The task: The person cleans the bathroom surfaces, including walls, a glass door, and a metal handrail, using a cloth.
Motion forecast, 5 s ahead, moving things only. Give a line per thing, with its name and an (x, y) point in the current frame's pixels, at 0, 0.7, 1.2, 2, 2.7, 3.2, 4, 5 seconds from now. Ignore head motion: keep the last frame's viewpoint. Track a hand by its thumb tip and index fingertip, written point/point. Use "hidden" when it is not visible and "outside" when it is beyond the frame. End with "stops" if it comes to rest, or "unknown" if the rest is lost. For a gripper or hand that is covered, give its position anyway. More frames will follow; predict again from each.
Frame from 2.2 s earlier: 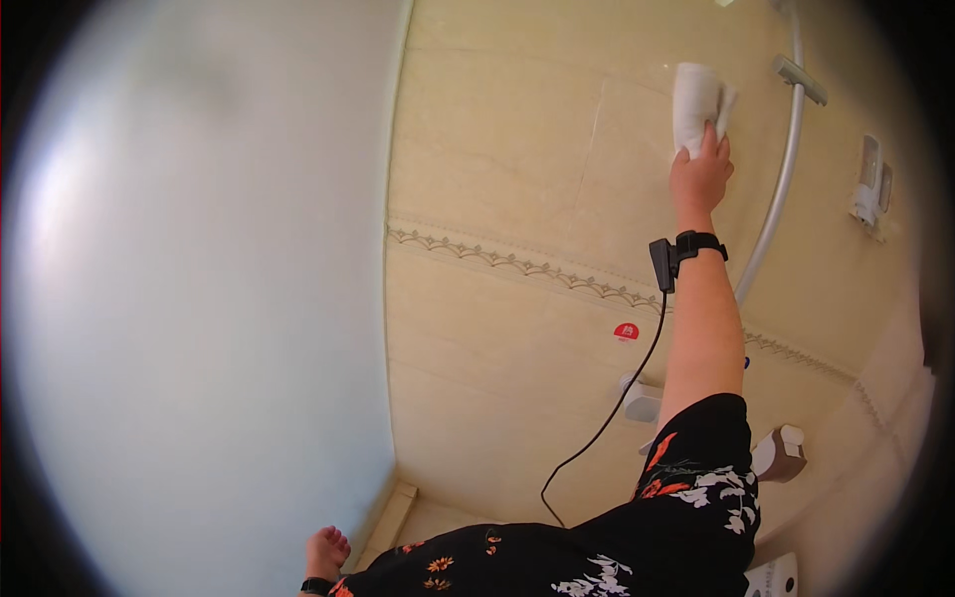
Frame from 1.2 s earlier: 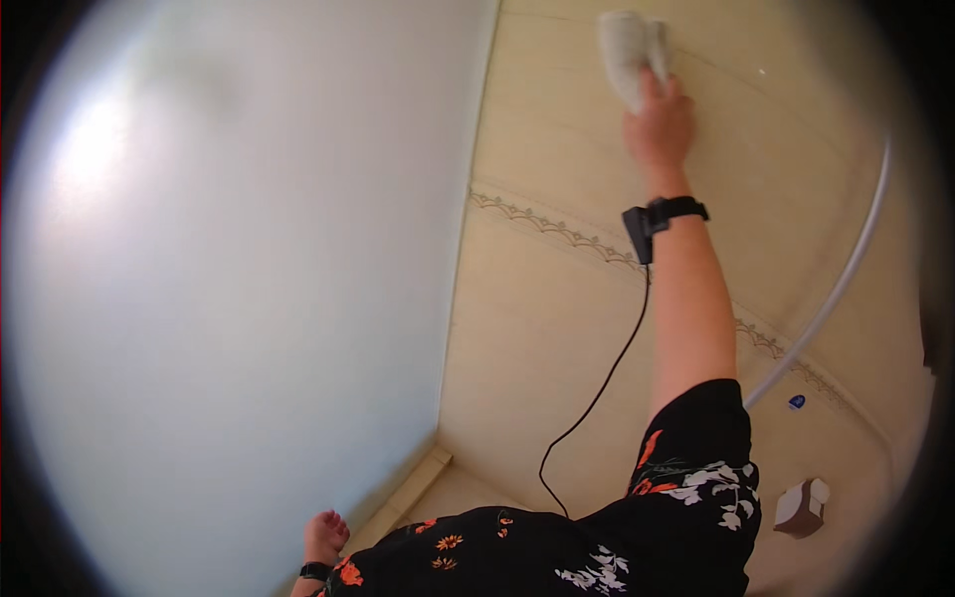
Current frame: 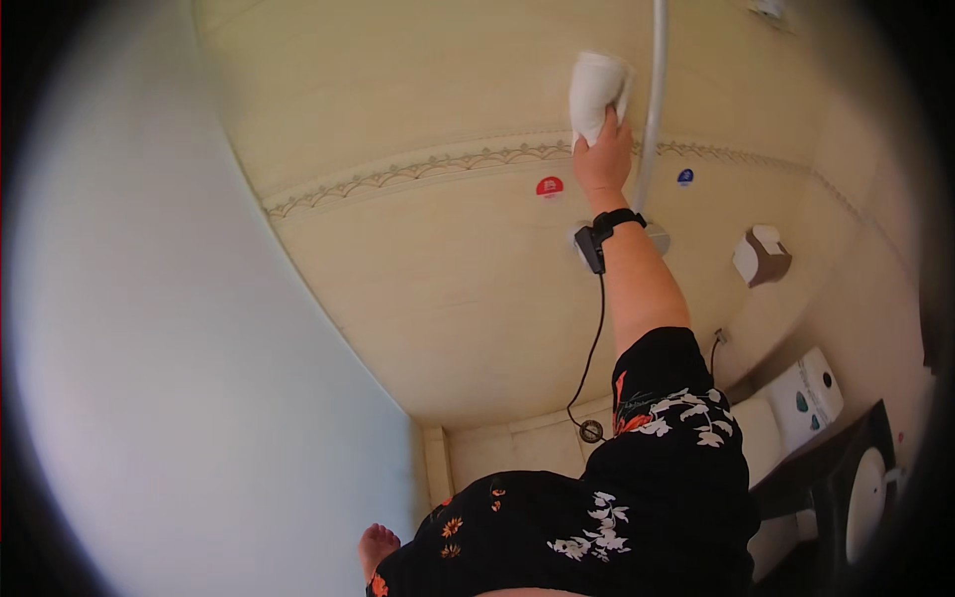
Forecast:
rolled white cloth: (598, 97) (513, 150) (705, 90) (762, 126) (711, 174) (679, 250) (641, 187) (698, 210)
left hand: (372, 525)/(374, 529) (397, 480)/(395, 484) (444, 467)/(448, 472) (477, 454)/(480, 459) (495, 424)/(497, 428) (478, 465)/(480, 470) (489, 478)/(490, 481) (479, 481)/(482, 483)
right hand: (580, 139)/(599, 105) (560, 193)/(553, 147) (695, 123)/(711, 97) (748, 145)/(761, 136) (701, 202)/(716, 183) (659, 249)/(674, 250) (657, 210)/(658, 189) (676, 225)/(696, 212)

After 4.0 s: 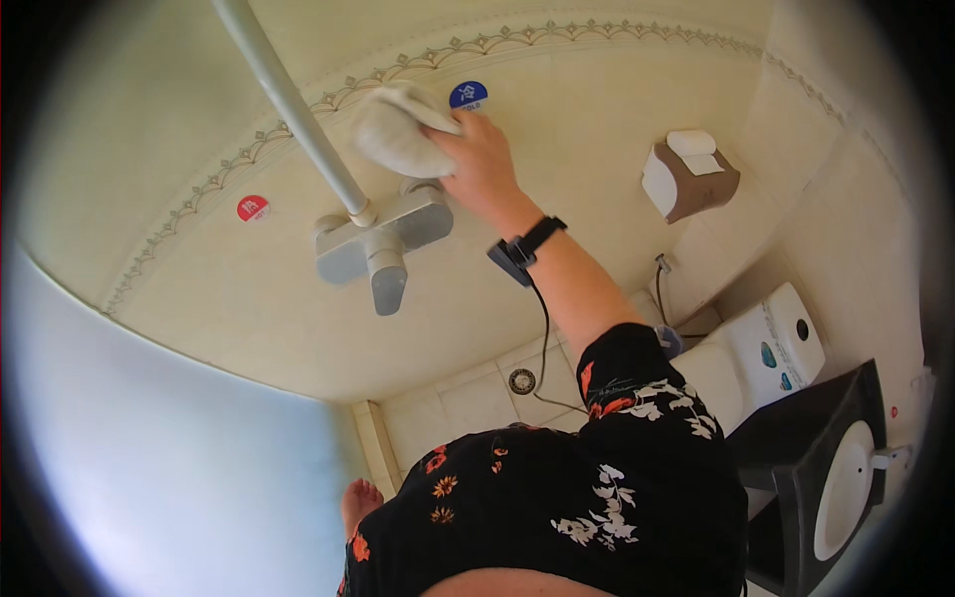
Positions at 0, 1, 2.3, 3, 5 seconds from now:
rolled white cloth: (403, 134) (550, 127) (518, 269) (610, 205) (209, 278)
left hand: (357, 480)/(358, 483) (349, 483)/(351, 485) (347, 496)/(349, 500) (341, 505)/(342, 507) (328, 548)/(330, 552)
right hand: (445, 157)/(432, 127) (515, 158)/(548, 132) (507, 253)/(505, 255) (580, 203)/(593, 203) (202, 300)/(207, 280)

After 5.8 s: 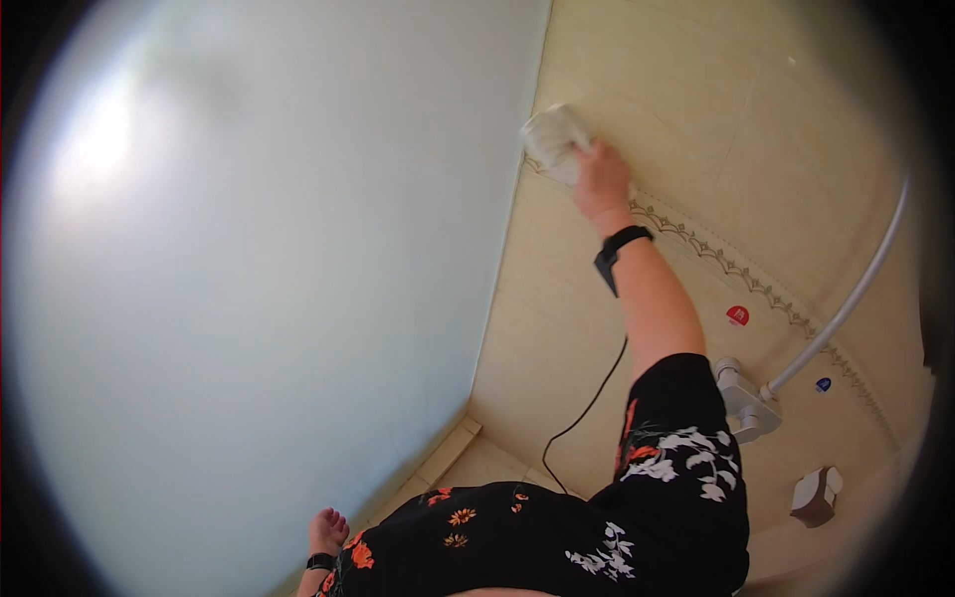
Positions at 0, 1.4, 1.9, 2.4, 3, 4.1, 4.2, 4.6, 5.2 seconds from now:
rolled white cloth: (558, 145) outside outside outside outside (380, 313) (406, 278) (525, 126) (290, 98)
left hand: (327, 510)/(330, 512) (347, 549)/(357, 548) (348, 556)/(358, 557) (345, 554)/(356, 555) (349, 564)/(359, 562) (370, 549)/(376, 556) (380, 550)/(386, 557) (403, 595)/(410, 596) outside
right hand: (587, 165)/(581, 149) (472, 35)/outside (439, 41)/outside outside (479, 50)/outside (419, 315)/(403, 302) (445, 284)/(430, 259) (513, 149)/(539, 117) (383, 134)/(347, 38)

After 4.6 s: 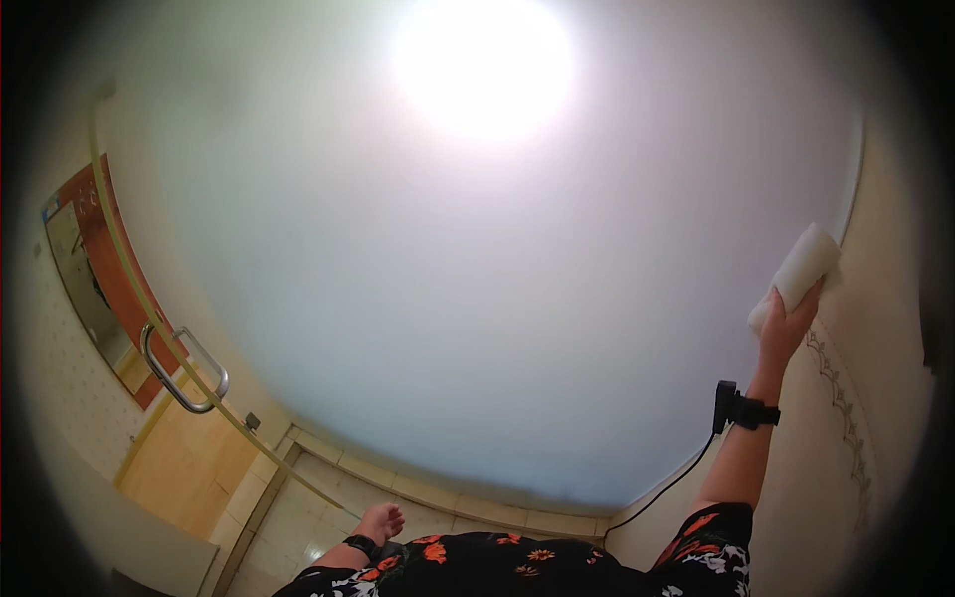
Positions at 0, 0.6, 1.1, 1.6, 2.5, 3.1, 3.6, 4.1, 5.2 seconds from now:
rolled white cloth: (798, 273) (576, 145) outside (249, 121) (838, 78) (739, 145) (451, 357) (793, 319) (572, 400)
left hand: (394, 505)/(394, 511) (343, 514)/(344, 519) (337, 542)/(335, 548) (336, 590)/(338, 593) (391, 506)/(393, 512) (373, 523)/(375, 528) (332, 550)/(333, 553) (379, 517)/(381, 522) (331, 544)/(332, 547)
right hand: (780, 290)/(814, 271) (634, 195)/(605, 122) unknown

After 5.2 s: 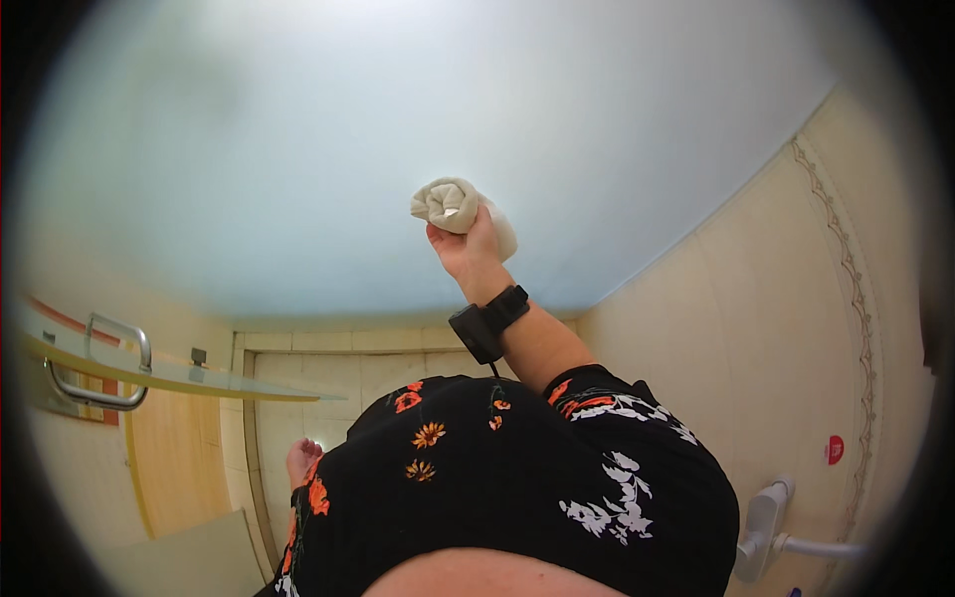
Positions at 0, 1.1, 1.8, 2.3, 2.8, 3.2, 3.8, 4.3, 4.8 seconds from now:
rolled white cloth: (463, 215) (434, 140) (457, 240) (748, 146) (669, 239) (613, 255) (613, 217) (723, 178) (700, 114)
left hand: (303, 438)/(305, 441) (321, 456)/(325, 459) (296, 433)/(298, 437) (337, 397)/(340, 400) (341, 428)/(344, 432) (346, 460)/(349, 462) (361, 429)/(365, 433) (375, 447)/(381, 451) (391, 420)/(392, 426)
right hand: (485, 201)/(465, 196) (456, 169)/(460, 139) (480, 249)/(480, 233) (723, 154)/(758, 151) (658, 235)/(675, 236) (619, 238)/(616, 239) (595, 230)/(621, 209) (701, 168)/(721, 172) (682, 135)/(717, 114)

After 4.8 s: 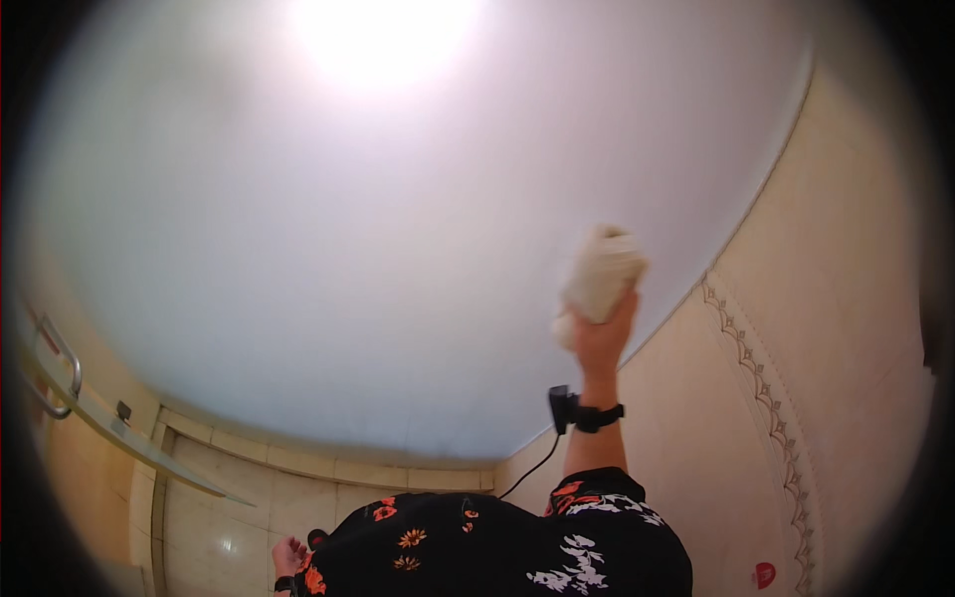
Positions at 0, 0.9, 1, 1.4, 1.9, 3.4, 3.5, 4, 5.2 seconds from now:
rolled white cloth: (601, 279) (622, 195) (699, 203) (532, 147) (241, 333) (62, 349) (53, 326) hidden (57, 371)
left hand: (290, 535)/(291, 541) (275, 555)/(277, 560) (278, 560)/(281, 564) (291, 583)/(297, 586) outside outside outside outside (165, 458)/(155, 446)
right hand: (580, 302)/(620, 277) (603, 222)/(651, 188) (674, 205)/(706, 207) (537, 187)/(556, 137) (258, 343)/(234, 292) (64, 352)/(64, 349) (47, 325)/(47, 317) unknown

